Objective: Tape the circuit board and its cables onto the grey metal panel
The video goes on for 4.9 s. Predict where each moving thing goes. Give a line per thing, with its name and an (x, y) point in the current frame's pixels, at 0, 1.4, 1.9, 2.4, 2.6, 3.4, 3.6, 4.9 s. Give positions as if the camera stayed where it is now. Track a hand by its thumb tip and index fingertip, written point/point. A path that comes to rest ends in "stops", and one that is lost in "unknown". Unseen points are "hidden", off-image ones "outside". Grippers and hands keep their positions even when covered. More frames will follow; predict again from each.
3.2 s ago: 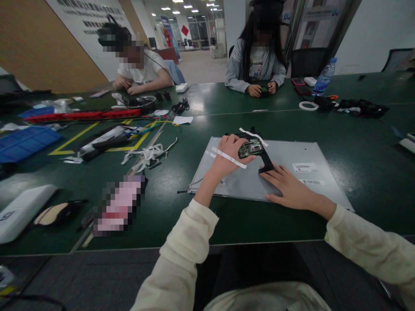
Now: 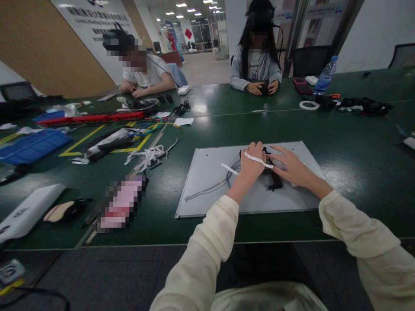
short white tape strip: (230, 169) (230, 169) (230, 169) (238, 174) (236, 173) (238, 172) (233, 173) (230, 173)
left hand: (263, 152)/(262, 148) (261, 154)/(261, 150) (265, 150)/(264, 142) (234, 175)/(234, 172) (227, 177)/(229, 172) (225, 162)/(227, 162) (225, 160)/(227, 161) (229, 174)/(227, 162)
right hand: (272, 167)/(266, 158) (280, 163)/(277, 166) (269, 166)/(270, 171) (268, 169)/(268, 170) stops

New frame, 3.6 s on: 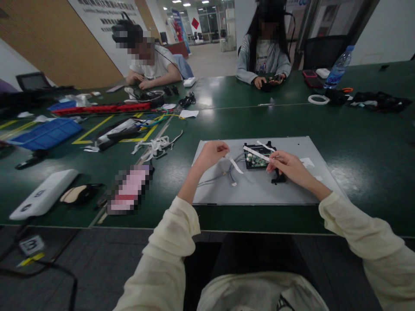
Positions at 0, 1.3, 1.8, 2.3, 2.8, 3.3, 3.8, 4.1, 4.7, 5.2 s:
long white tape strip: (257, 154) (257, 154) (256, 154) (256, 154) (263, 143) (264, 162) (269, 170) (270, 171) (271, 172) (274, 164)
left hand: (228, 152)/(230, 153) (232, 166)/(230, 153) (242, 186)/(234, 166) (224, 180)/(233, 169) (227, 180)/(235, 159) (228, 179)/(237, 164) (226, 178)/(236, 166) (233, 187)/(236, 167) (230, 194)/(238, 172) (228, 178)/(233, 163)
right hand: (271, 161)/(271, 162) (270, 161)/(269, 162) (270, 161)/(269, 162) (270, 162)/(269, 162) (275, 157)/(274, 154) (274, 158)/(273, 158) (274, 159)/(273, 159) (274, 160)/(273, 159) (275, 160)/(274, 159) (282, 154)/(282, 152)

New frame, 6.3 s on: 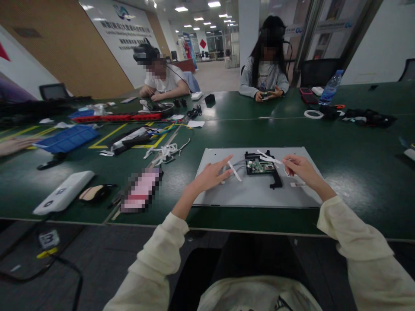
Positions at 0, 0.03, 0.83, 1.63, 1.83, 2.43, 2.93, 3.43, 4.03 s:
long white tape strip: (272, 160) (272, 163) (274, 174) stops
left hand: (233, 172)/(234, 156) (233, 170)/(233, 155) (281, 191)/(276, 177) (282, 192)/(275, 176) (282, 192)/(275, 176) (281, 191)/(273, 177) stops
right hand: (283, 161)/(284, 166) (283, 162)/(284, 168) (281, 170)/(285, 176) (286, 172)/(289, 171) (287, 171)/(289, 171) (288, 169)/(291, 169) (283, 171)/(284, 171) stops

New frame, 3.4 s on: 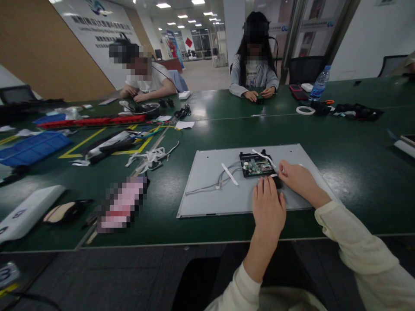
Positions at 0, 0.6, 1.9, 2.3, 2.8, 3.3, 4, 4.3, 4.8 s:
left hand: (281, 194)/(273, 178) (280, 194)/(271, 179) (276, 193)/(268, 180) (275, 194)/(264, 178) (275, 197)/(266, 179) (269, 203)/(265, 177) (274, 201)/(275, 183) (277, 204)/(278, 185) (281, 212)/(288, 196)
right hand: (282, 172)/(282, 171) (283, 173)/(284, 172) (292, 170)/(293, 171) (280, 172)/(279, 165) (282, 169)/(278, 164) (274, 202)/(264, 175) (275, 207)/(263, 184) (274, 208)/(263, 185) (279, 213)/(270, 191)

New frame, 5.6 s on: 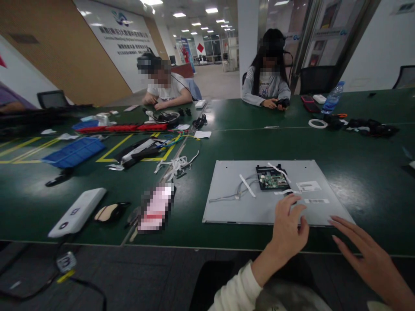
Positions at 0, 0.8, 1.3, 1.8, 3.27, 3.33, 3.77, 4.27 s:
circuit board in black bracket with cables: (273, 179) (273, 179) (293, 170) (333, 164) hidden hidden hidden (338, 141)
grey metal panel: (272, 192) (273, 192) (295, 182) (328, 169) (334, 157) stops
long white tape strip: (291, 192) (291, 192) (299, 183) (324, 176) hidden hidden hidden (346, 158)
short white tape strip: (247, 186) (247, 186) (266, 169) (305, 151) (325, 142) stops
right hand: (338, 243)/(332, 222) (294, 224)/(283, 203) (301, 210)/(297, 190) (315, 183)/(326, 172) unknown

